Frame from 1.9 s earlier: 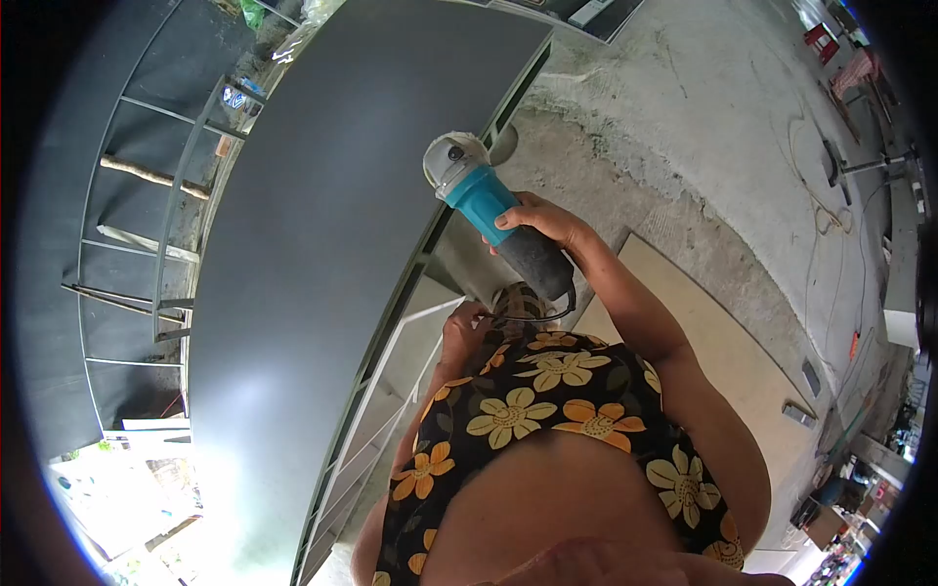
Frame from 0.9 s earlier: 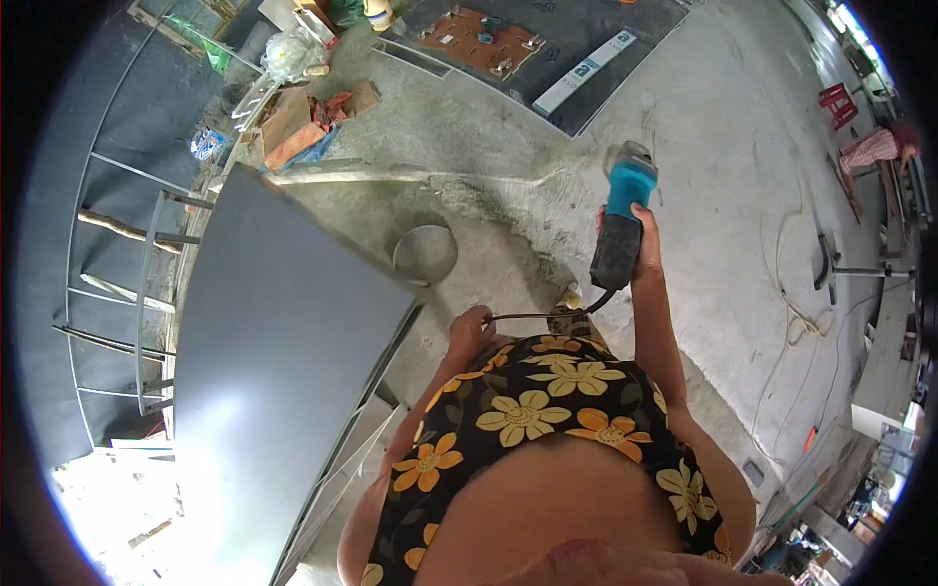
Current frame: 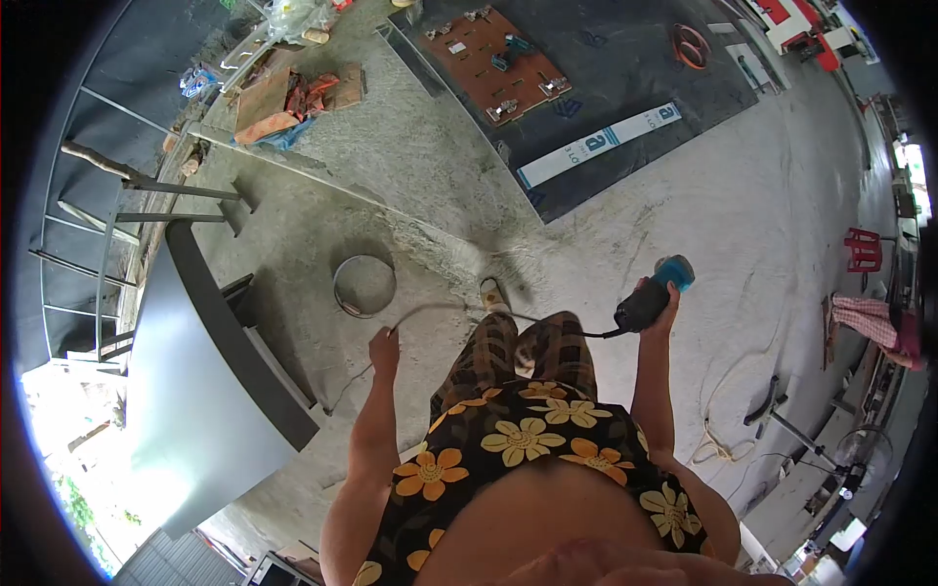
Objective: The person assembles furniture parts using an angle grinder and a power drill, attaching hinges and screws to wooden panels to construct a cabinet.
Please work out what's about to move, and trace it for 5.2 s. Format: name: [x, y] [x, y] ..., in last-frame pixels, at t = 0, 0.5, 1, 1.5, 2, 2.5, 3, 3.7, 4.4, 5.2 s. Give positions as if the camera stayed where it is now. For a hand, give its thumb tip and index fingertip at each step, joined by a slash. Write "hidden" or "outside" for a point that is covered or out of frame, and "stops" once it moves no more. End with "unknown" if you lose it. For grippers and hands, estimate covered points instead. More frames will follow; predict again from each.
teal and black corded angle grinder: [655, 293] [648, 230] [633, 181] [623, 133] [613, 120] stops
left hand: [395, 330]/[390, 334] [563, 175]/[565, 181] [578, 151]/[583, 157] [562, 187]/[568, 191] [606, 186]/[610, 195] [619, 179]/[611, 178] [603, 204]/[595, 198] [424, 344]/[419, 342] [382, 251]/[375, 255] [296, 109]/[298, 110]
right hand: [672, 281]/[650, 279] [647, 221]/[642, 224] [627, 170]/[632, 178] [616, 133]/[624, 136] [611, 119]/[613, 119] [622, 121]/[628, 120] [602, 169]/[605, 167] [573, 210]/[579, 202] [523, 151]/[531, 149] [419, 113]/[435, 121]

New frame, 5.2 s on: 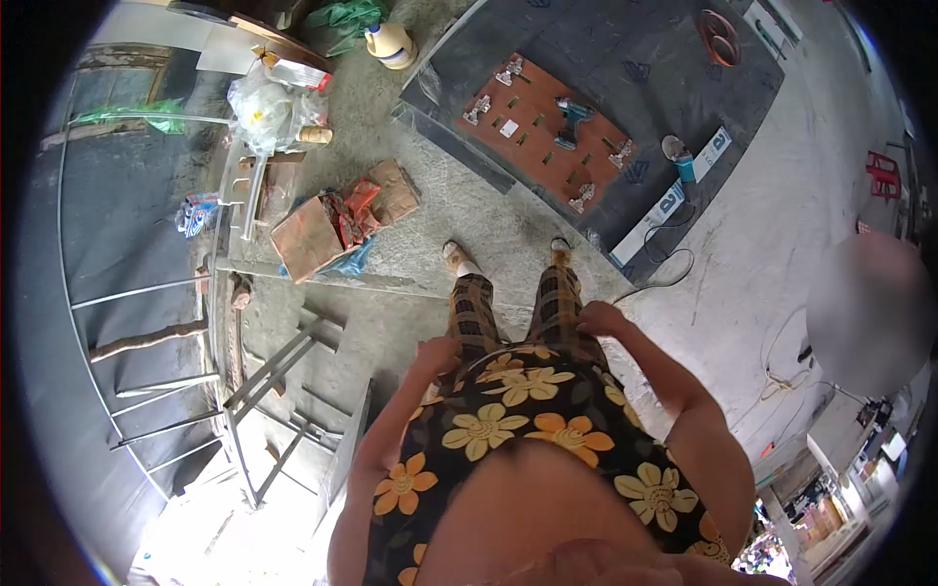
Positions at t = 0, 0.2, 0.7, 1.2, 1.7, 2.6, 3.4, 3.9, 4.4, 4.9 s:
teal and black cordless drill: [572, 122] [572, 122] [572, 122] [572, 122] [572, 122] [574, 120] [566, 92] [502, 114] [489, 124] [487, 123]
left hand: [462, 365]/[452, 351] [426, 361]/[423, 355] [473, 262]/[469, 248] [477, 232]/[473, 219] [482, 214]/[481, 201] [454, 171]/[458, 151] [464, 160]/[466, 151] [469, 123]/[459, 111] [478, 127]/[462, 114] [478, 127]/[462, 113]
right hand: [577, 332]/[585, 323] [568, 358]/[571, 353] [562, 262]/[565, 270] [520, 174]/[526, 175] [527, 170]/[528, 172] [572, 115]/[579, 120] [556, 95]/[562, 94] [494, 120]/[498, 125] [483, 132]/[490, 136] [482, 131]/[487, 133]

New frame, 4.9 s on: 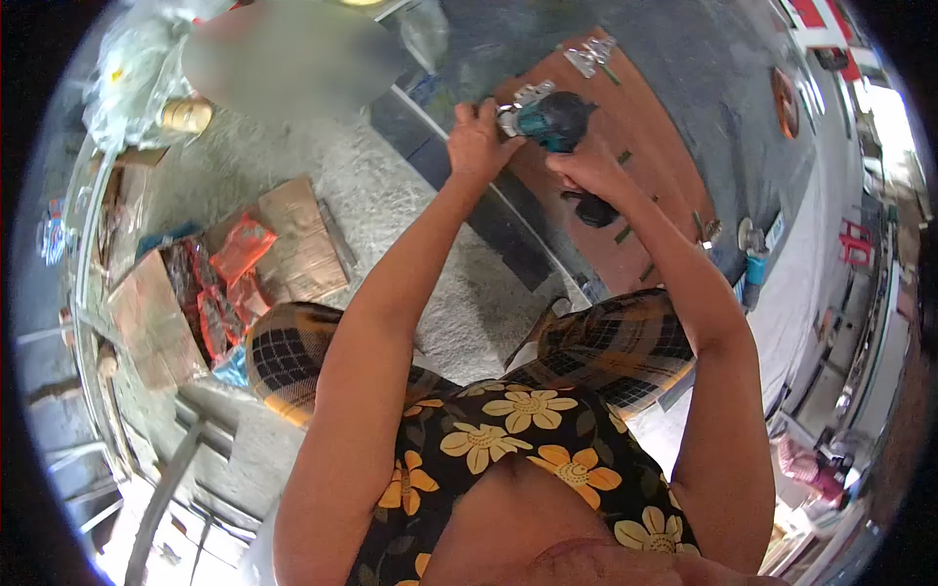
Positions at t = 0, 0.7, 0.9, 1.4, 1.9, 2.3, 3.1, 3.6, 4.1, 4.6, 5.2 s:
teal and black cordless drill: [564, 142] [640, 110] [623, 110] [591, 107] [645, 70] [651, 72] [637, 69] [663, 76] [772, 249] [730, 299] [724, 290]
right hand: [549, 158]/[561, 165] [619, 111]/[623, 126] [601, 116]/[607, 134] [571, 112]/[586, 132] [626, 68]/[636, 90] [637, 66]/[642, 82] [626, 64]/[631, 81] [644, 73]/[655, 94] [765, 244]/[761, 257] [722, 296]/[717, 304] [716, 288]/[712, 295]

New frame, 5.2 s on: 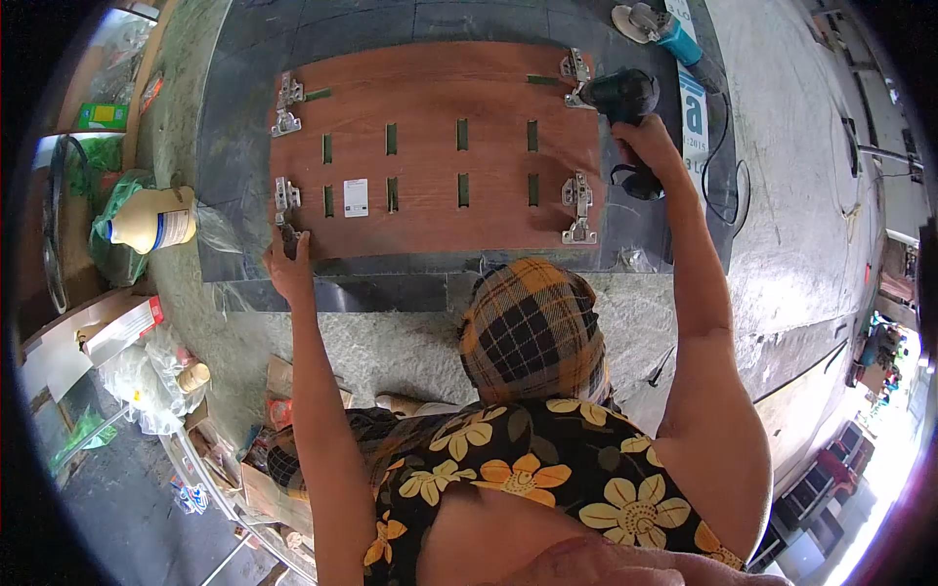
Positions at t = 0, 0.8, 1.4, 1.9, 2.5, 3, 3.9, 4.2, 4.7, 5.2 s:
teal and black cordless drill: [627, 119] [628, 114] [623, 76] [614, 61] [618, 65] [649, 210] [631, 208] [639, 227] [636, 278] [631, 275]
left hand: [308, 234]/[275, 225] [308, 232]/[260, 227] [309, 233]/[260, 230] [308, 233]/[255, 235] [309, 233]/[253, 237] stops
right hand: [614, 128]/[620, 138] [614, 120]/[618, 129] [607, 80]/[612, 91] [600, 66]/[604, 78] [605, 70]/[610, 82] [633, 217]/[638, 227] [619, 217]/[624, 227] [625, 233]/[631, 239] [622, 286]/[626, 282] [618, 282]/[621, 281]

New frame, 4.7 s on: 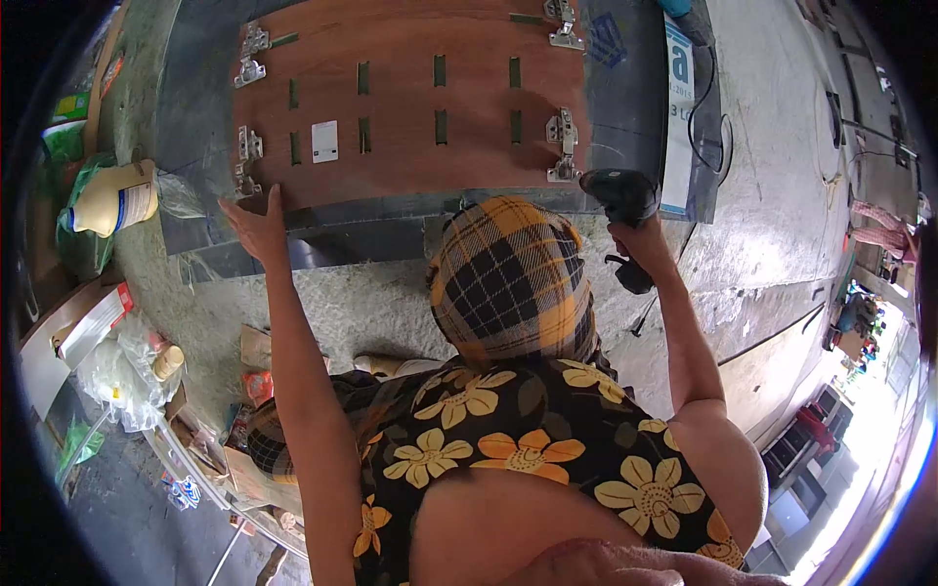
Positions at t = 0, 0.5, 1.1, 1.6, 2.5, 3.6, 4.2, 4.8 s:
teal and black cordless drill: [626, 217] [620, 214] [607, 212] [594, 207] [618, 169] [341, 105] [235, 148] [241, 148]
left hand: [279, 184]/[219, 201] [279, 185]/[221, 201] [278, 185]/[219, 199] [279, 185]/[219, 200] [278, 186]/[218, 200] [269, 189]/[220, 207] [274, 205]/[234, 212] [276, 203]/[236, 210]
right hand: [612, 225]/[615, 221] [607, 221]/[609, 220] [594, 222]/[596, 216] [582, 217]/[588, 211] [601, 176]/[605, 185] [333, 130]/[367, 126] [234, 170]/[252, 167] [240, 166]/[265, 162]

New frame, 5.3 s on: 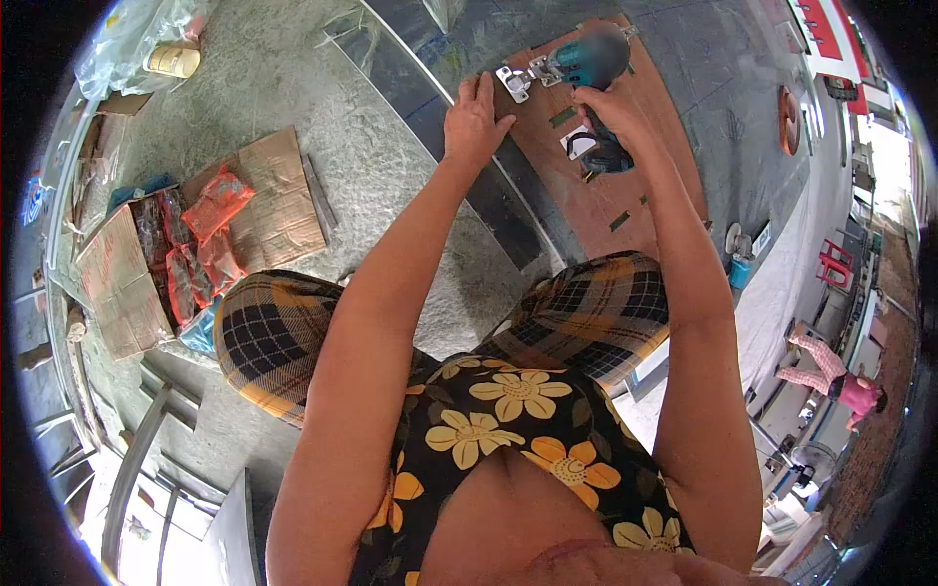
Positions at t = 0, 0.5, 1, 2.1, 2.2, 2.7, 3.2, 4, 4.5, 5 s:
teal and black cordless drill: [594, 88] [600, 88] [679, 73] [655, 53] [656, 53] [655, 54] [655, 54] [724, 101] [719, 105] [682, 93]
silver metal cabinet hinge: [609, 39] [609, 39] [609, 39] [609, 39] [609, 39] [609, 39] [609, 39] [616, 34] [627, 62] [626, 69]
left hand: [511, 119]/[485, 73] [510, 119]/[486, 72] [514, 124]/[482, 71] [517, 126]/[486, 70] [516, 126]/[485, 72] [516, 125]/[486, 71] [517, 125]/[485, 70] [607, 61]/[602, 27] [618, 86]/[616, 56] [623, 90]/[616, 65]
right hand: [572, 90]/[578, 114] [582, 85]/[584, 100] [659, 60]/[657, 66] [639, 49]/[640, 60] [638, 50]/[641, 63] [637, 49]/[639, 62] [641, 48]/[641, 58] [715, 96]/[711, 111] [710, 99]/[707, 116] [670, 96]/[672, 109]

